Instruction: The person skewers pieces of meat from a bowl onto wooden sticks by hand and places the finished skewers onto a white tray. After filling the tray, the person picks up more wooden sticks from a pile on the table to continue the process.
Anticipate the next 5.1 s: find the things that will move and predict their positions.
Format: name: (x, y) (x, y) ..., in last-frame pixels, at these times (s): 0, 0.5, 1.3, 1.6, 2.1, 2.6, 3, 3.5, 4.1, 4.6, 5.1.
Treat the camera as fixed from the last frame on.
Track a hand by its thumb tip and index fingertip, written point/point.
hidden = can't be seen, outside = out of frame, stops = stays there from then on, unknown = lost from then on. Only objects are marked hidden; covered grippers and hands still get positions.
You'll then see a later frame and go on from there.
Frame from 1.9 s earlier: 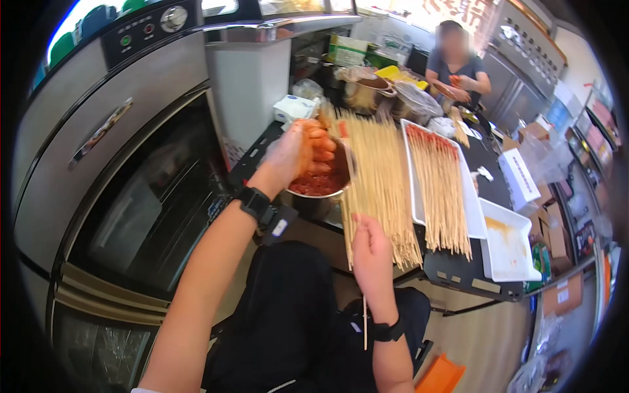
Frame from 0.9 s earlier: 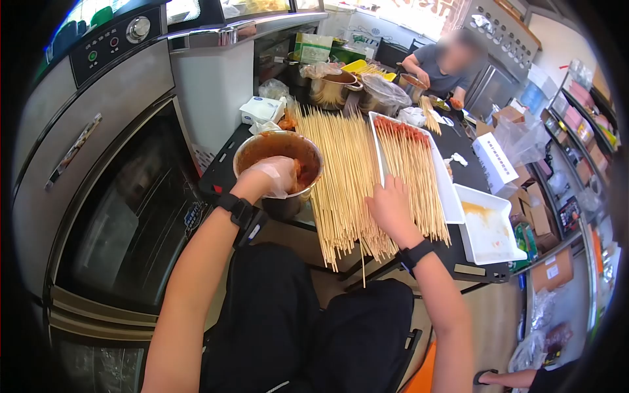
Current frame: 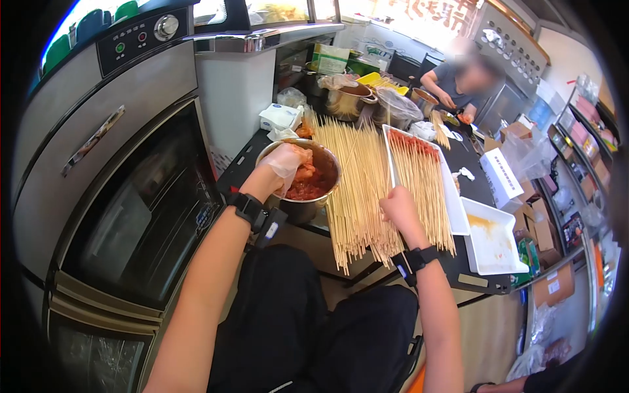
wooden skewer: (390, 199) (397, 193) (420, 217) (390, 208) (336, 243) (334, 255) (337, 259) (320, 256) (314, 250) (319, 235) (430, 190)
piece of red marinated meat: (306, 165) (305, 165) (308, 167) (308, 164) (303, 157) (302, 153) (300, 149) (296, 148) (299, 148) (306, 149) (420, 147)
left hand: (312, 151)/(312, 158) (309, 156)/(310, 157) (311, 153)/(317, 158) (303, 145)/(319, 153) (293, 133)/(308, 141) (299, 140)/(309, 142) (303, 139)/(311, 143) (298, 134)/(309, 143) (304, 131)/(308, 141) (308, 128)/(316, 145) (320, 137)/(319, 157)
right hand: (384, 201)/(387, 205) (400, 184)/(397, 191) (419, 230)/(407, 226) (391, 235)/(379, 229) (348, 273)/(340, 252) (344, 284)/(336, 264) (346, 283)/(336, 265) (323, 271)/(318, 253) (317, 264)/(317, 240) (320, 239)/(321, 222) (427, 189)/(428, 181)

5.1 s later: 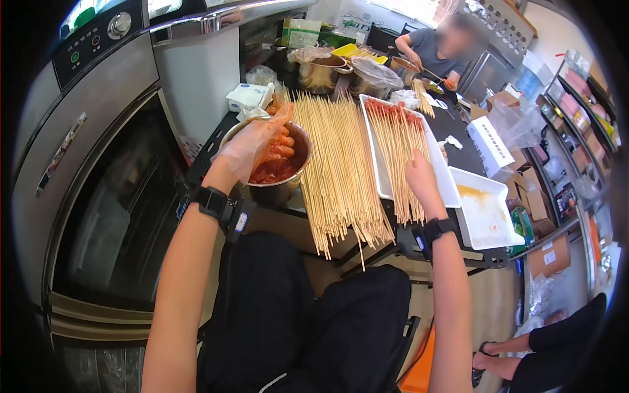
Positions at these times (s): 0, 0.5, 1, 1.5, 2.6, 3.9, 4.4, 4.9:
wooden skewer: hidden hidden hidden hidden (343, 172) (367, 163) (346, 198) (336, 232)
piece of red marinated meat: hidden hidden hidden hidden hidden (281, 148) (266, 141) (269, 141)
left hand: (284, 111)/(287, 134) (285, 123)/(284, 140) (287, 142)/(286, 148) (283, 172)/(283, 162) (288, 169)/(289, 165) (284, 150)/(282, 151) (277, 135)/(282, 139) (278, 145)/(279, 144)
right hand: (411, 160)/(412, 151) (430, 152)/(427, 143) unknown

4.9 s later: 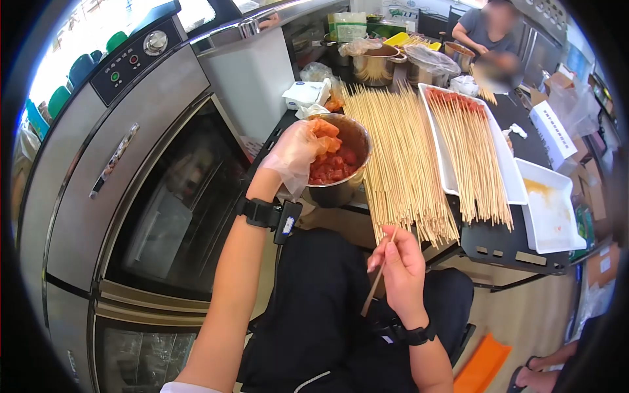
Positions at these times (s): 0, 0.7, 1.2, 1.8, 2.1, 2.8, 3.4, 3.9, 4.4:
wooden skewer: (395, 231) (401, 226) (382, 227) (374, 234) (371, 241) (362, 248) (353, 244) (345, 239) (340, 236)
left hand: (335, 140)/(336, 139) (333, 131)/(341, 123) (318, 115)/(331, 122) (315, 116)/(327, 119) (319, 116)/(331, 122) (323, 134)/(332, 129) (323, 133)/(331, 131) (316, 118)/(325, 120) (313, 115)/(323, 120)
right hand: (389, 243)/(381, 230) (408, 234)/(400, 209) (395, 252)/(385, 230) (382, 254)/(372, 234) (377, 254)/(368, 234) (361, 259)/(361, 236) (350, 250)/(353, 225) (341, 246)/(343, 222) (338, 246)/(340, 223)

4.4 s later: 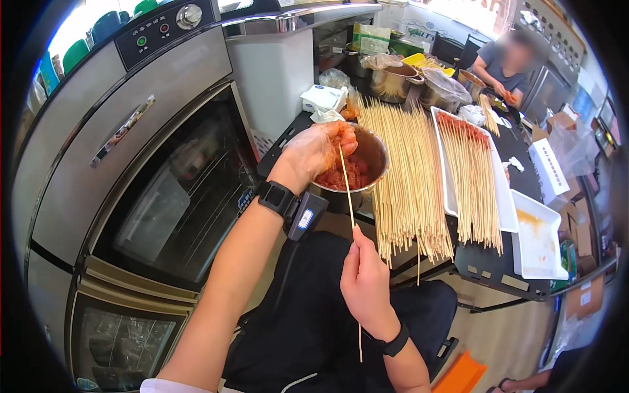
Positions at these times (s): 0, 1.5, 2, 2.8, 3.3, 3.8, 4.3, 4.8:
wooden skewer: (355, 241) (473, 202) hidden hidden hidden hidden hidden hidden
wooden skewer: hidden hidden hidden (440, 156) (377, 193) (417, 206) (408, 235) (405, 242)
piece of red marinated meat: (339, 140) (473, 135) hidden hidden hidden hidden hidden hidden
piece of red marinated meat: hidden hidden hidden (349, 148) (344, 142) (335, 131) (344, 135) (349, 140)
left hand: (338, 122)/(347, 128) (358, 149)/(353, 148) (354, 129)/(361, 135) (347, 127)/(358, 131) (340, 126)/(354, 127) (328, 115)/(343, 115) (323, 98)/(357, 113) (364, 134)/(372, 140)
right hand: (352, 250)/(357, 228) (470, 193)/(471, 181) (439, 192)/(438, 187) (433, 190)/(433, 182) (399, 274)/(391, 257) (393, 275)/(390, 254) (406, 267)/(400, 251) (407, 263)/(398, 251)

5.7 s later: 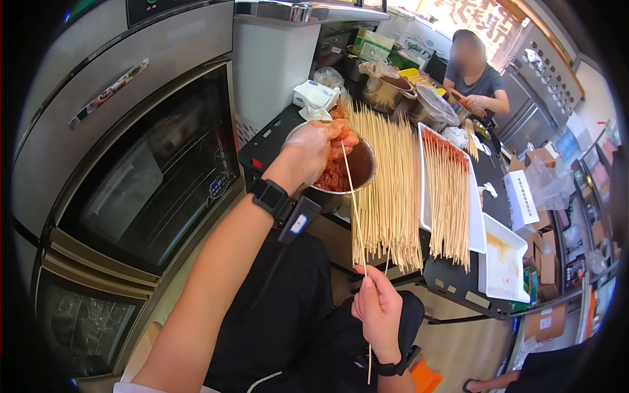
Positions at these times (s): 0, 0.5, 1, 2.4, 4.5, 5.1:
wooden skewer: (363, 255) (359, 256) (359, 256) (378, 229) hidden hidden
wooden skewer: hidden hidden hidden hidden (415, 210) (385, 256)
piece of red marinated meat: (341, 137) (338, 138) (339, 140) (376, 130) hidden hidden
left hand: (340, 123)/(349, 129) (340, 125)/(346, 129) (342, 126)/(346, 132) (337, 118)/(349, 135) (348, 130)/(358, 137) (332, 113)/(344, 117)
right hand: (365, 280)/(354, 268) (360, 281)/(355, 268) (360, 280)/(355, 267) (376, 241)/(377, 224) (413, 252)/(408, 234) (386, 282)/(385, 259)

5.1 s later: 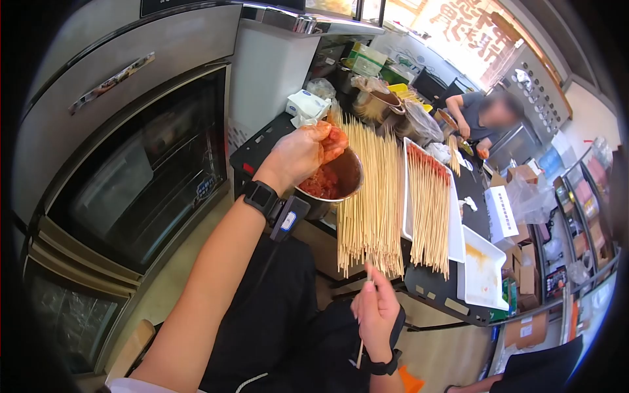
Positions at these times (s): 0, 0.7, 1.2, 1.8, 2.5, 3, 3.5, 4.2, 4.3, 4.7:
wooden skewer: (371, 260) (349, 255) (348, 259) (332, 257) (339, 255) (342, 258) (341, 261) (316, 250) (313, 248) (310, 244)
left hand: (327, 125)/(338, 130) (323, 119)/(331, 128) (329, 124)/(332, 145) (318, 124)/(328, 131) (322, 122)/(333, 130) (333, 130)/(340, 140) (339, 135)/(341, 146) (325, 123)/(327, 134) stops
right hand: (371, 285)/(370, 263) (351, 290)/(348, 272) (353, 293)/(348, 275) (333, 291)/(338, 267) (340, 296)/(346, 270) (342, 296)/(348, 272) (336, 299)/(347, 273) (306, 285)/(322, 258) (306, 284)/(319, 257) (304, 277)/(318, 249)

